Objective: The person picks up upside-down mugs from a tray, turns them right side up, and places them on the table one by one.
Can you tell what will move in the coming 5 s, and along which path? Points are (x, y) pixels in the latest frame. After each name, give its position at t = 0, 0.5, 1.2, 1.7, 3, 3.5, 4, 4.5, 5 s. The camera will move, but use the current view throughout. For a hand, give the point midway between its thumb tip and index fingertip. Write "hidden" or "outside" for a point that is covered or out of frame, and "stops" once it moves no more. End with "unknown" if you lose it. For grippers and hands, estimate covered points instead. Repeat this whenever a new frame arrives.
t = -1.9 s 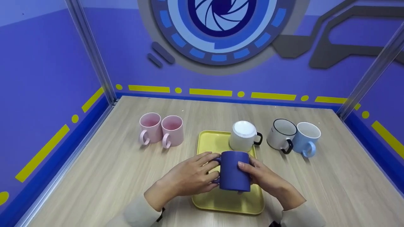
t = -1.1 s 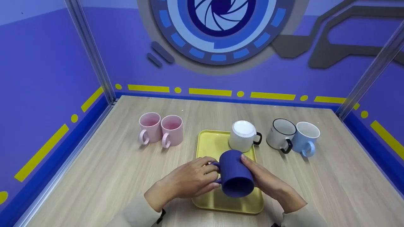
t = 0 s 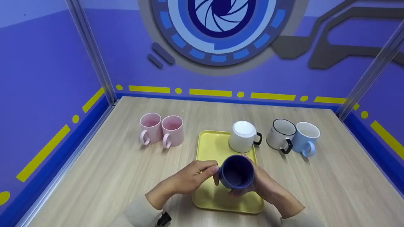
dark blue mug: (237, 173) (236, 176) (235, 174) (235, 173) (231, 172) (229, 174) (227, 174) (223, 173) (202, 167)
left hand: (219, 177) (219, 174) (216, 170) (218, 169) (215, 170) (213, 173) (211, 173) (209, 175) (188, 175)
right hand: (236, 165) (237, 167) (244, 167) (236, 179) (245, 184) (259, 193) (259, 198) stops

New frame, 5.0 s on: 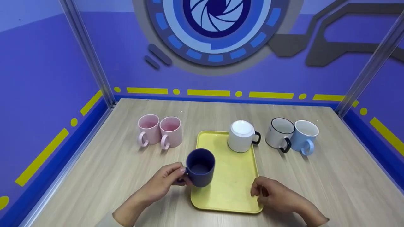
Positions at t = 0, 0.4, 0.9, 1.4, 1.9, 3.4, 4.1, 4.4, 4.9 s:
dark blue mug: (200, 168) (181, 163) (157, 158) (149, 155) (148, 154) (150, 147) stops
left hand: (186, 176) (170, 176) (151, 171) (144, 168) (146, 165) (148, 158) (147, 156) (144, 155) (153, 160)

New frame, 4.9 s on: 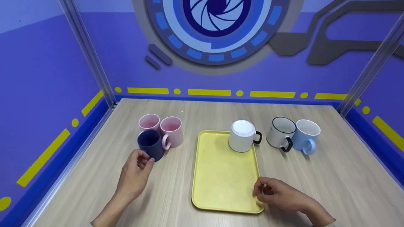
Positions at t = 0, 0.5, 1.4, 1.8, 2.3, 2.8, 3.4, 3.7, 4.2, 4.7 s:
white ribbed mug with black handle: (242, 136) (242, 136) (242, 136) (242, 136) (242, 136) (243, 136) (244, 136) (240, 139) (234, 149) (229, 162)
left hand: (153, 160) (187, 165) (225, 145) (232, 141) (241, 137) (243, 138) (243, 137) (241, 141) (235, 151) (233, 163)
right hand: (258, 198) (266, 185) (265, 147) (263, 142) (260, 141) (260, 140) (261, 136) (259, 139) (254, 148) (251, 159)

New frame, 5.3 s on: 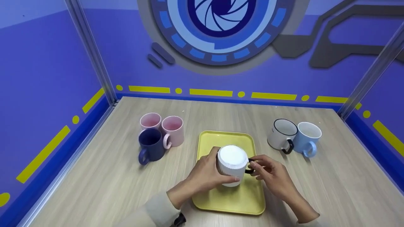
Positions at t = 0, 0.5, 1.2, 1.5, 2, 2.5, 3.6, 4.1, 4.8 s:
left hand: (234, 166) (234, 165) (232, 165) (230, 162) (231, 159) (232, 158) (224, 150) (224, 162) (234, 171)
right hand: (252, 163) (254, 162) (258, 170) (253, 177) (249, 180) (248, 179) (248, 180) (252, 180) (253, 177)

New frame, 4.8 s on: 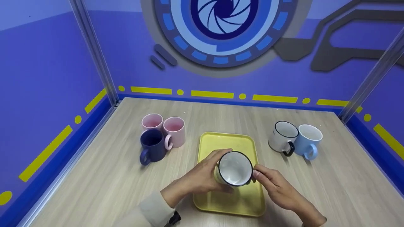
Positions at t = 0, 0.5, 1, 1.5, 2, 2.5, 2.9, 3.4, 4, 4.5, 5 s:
white ribbed mug with black handle: (234, 169) (236, 168) (235, 168) (234, 166) (233, 166) (233, 167) (232, 167) (232, 168) (241, 167) (254, 166) (273, 167)
left hand: (235, 173) (240, 172) (240, 171) (238, 169) (239, 170) (238, 170) (237, 169) (232, 170) (208, 162) (200, 165) (199, 165)
right hand: (254, 178) (256, 174) (255, 171) (252, 168) (251, 168) (250, 168) (250, 169) (251, 168) (260, 168) (274, 168) (293, 171)

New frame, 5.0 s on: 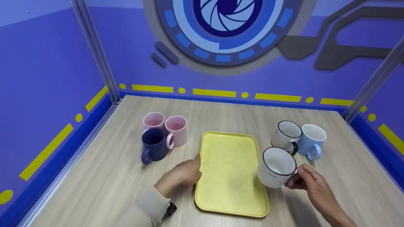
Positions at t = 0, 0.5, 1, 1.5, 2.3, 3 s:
white ribbed mug with black handle: (276, 168) (298, 168) (311, 164) stops
right hand: (297, 172) (317, 180) (325, 179) (323, 179) (318, 174) (326, 173)

